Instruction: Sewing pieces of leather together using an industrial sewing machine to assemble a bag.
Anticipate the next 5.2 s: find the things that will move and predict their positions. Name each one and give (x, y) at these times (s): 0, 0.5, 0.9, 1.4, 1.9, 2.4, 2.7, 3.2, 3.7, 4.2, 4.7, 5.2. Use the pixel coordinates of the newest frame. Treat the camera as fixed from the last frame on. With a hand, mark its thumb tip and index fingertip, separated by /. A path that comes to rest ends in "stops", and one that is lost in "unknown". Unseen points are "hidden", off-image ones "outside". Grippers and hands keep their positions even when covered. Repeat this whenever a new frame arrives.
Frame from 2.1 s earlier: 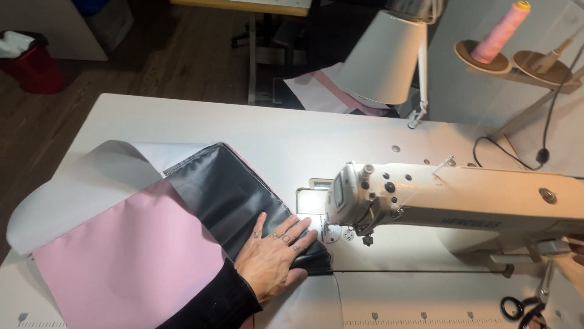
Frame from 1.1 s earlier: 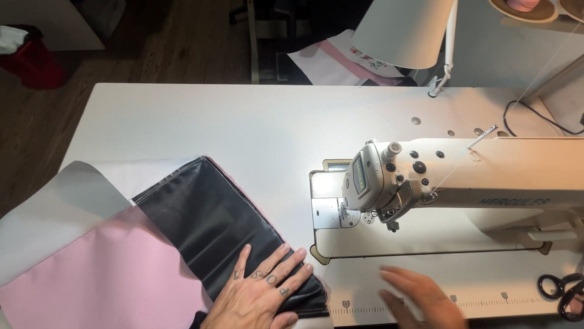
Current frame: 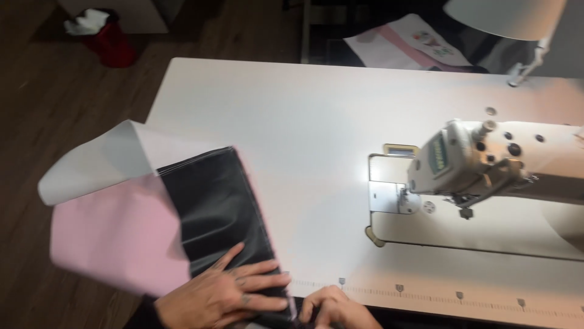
pink, black and white leather bag piece: (180, 228) (178, 225) (161, 207) (169, 206) (174, 202) (192, 202) (216, 195) (216, 182) (215, 178) stops
left hand: (255, 321)/(283, 307) (264, 315)/(296, 299) (258, 239)/(278, 222) (286, 213)/(290, 199) (301, 218)/(306, 213) (335, 203)/(328, 203) (344, 204)/(341, 207) (342, 203)/(338, 209) (343, 211)/(342, 213) (343, 211)/(343, 217) (344, 200)/(340, 212) (343, 206)/(347, 207)

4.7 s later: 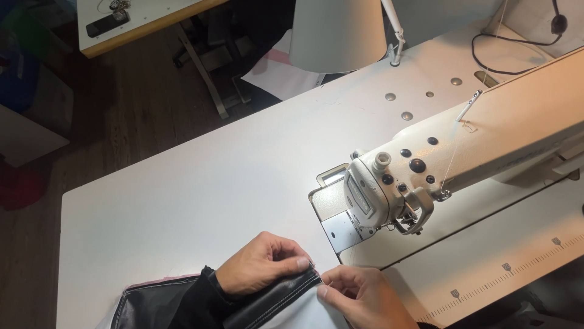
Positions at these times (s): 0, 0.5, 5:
pink, black and white leather bag piece: (153, 312) (154, 310) outside
left hand: (306, 259)/(309, 270) (306, 272)/(311, 266) (121, 324)/(120, 326)

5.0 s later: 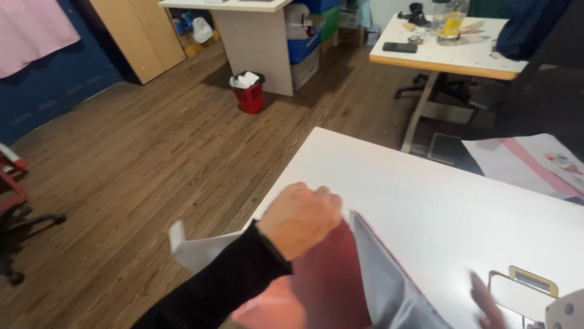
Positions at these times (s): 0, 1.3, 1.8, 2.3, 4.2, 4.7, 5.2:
pink, black and white leather bag piece: (351, 279) (345, 288) (345, 286) (344, 285) (338, 249) (335, 253) (306, 245)
left hand: (322, 214)/(319, 215) (365, 211)/(349, 200) (342, 207)/(344, 199) (341, 208)/(341, 199) outside outside outside

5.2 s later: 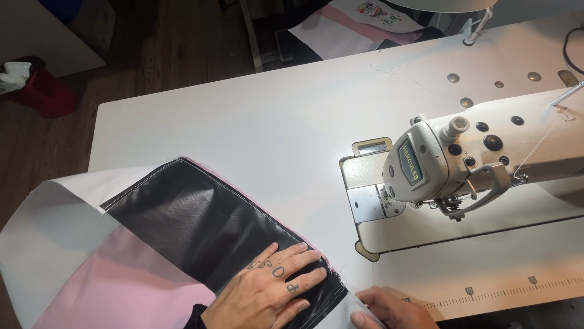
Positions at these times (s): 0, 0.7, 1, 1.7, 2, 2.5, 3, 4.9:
pink, black and white leather bag piece: (160, 254) (157, 253) (152, 252) (159, 252) (162, 251) (159, 254) (156, 259) (181, 268)
left hand: (306, 305)/(324, 273) (303, 299)/(324, 275) (310, 295)/(320, 277) (321, 290)/(321, 274) (327, 273)/(321, 269) (328, 267)/(317, 265) (325, 265)/(314, 267) (298, 320)/outside
right hand: (352, 312)/(353, 296) (341, 295)/(330, 280) (344, 298)/(341, 293) (343, 287)/(337, 278) (338, 281)/(346, 281) (337, 284)/(347, 283) (346, 287)/(340, 269) (352, 293)/(335, 260)

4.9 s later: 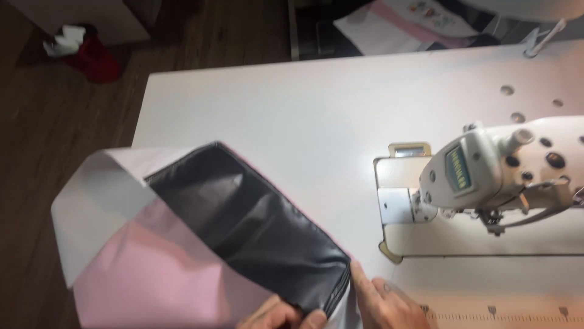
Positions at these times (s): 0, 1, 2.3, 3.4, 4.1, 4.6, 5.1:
pink, black and white leather bag piece: (205, 247) (202, 243) (201, 251) (196, 245) (191, 242) (194, 243) (187, 256)
left hand: (313, 315)/(297, 322) (334, 318)/(321, 284) (323, 277)/(324, 257) (330, 287)/(345, 268) (333, 283)/(349, 266) (339, 290)/(351, 261) (350, 287)/(338, 266)
right hand: (370, 297)/(357, 262) (365, 289)/(355, 257) (366, 288)/(354, 262) (347, 312)/(355, 285) (345, 316)/(353, 284) unknown

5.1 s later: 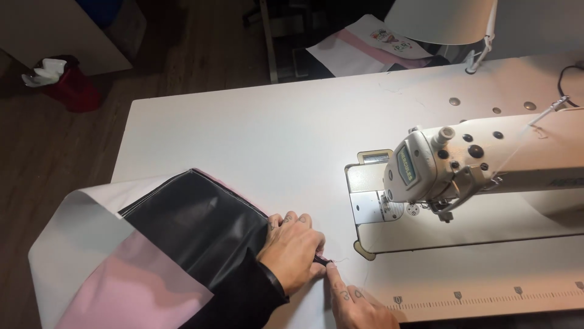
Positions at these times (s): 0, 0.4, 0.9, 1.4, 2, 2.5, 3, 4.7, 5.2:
pink, black and white leather bag piece: (169, 259) (205, 238) (226, 226) (219, 220) (230, 220) (240, 218) (247, 209) (267, 182) (266, 184)
left hand: (321, 275)/(310, 257) (354, 259)/(347, 248) (365, 277)/(364, 264) (363, 266)/(355, 253) (359, 274)/(351, 258) (381, 257)/(375, 244) (386, 241)/(379, 217) (376, 212)/(367, 182) (374, 214)/(364, 184)
right hand: (340, 322)/(331, 285) (349, 285)/(352, 253) (408, 262)/(408, 233) (412, 295)/(409, 282) (402, 322)/(387, 300) (415, 277)/(417, 258) (400, 264)/(397, 236) (389, 286)/(392, 262) (387, 246)/(389, 221)

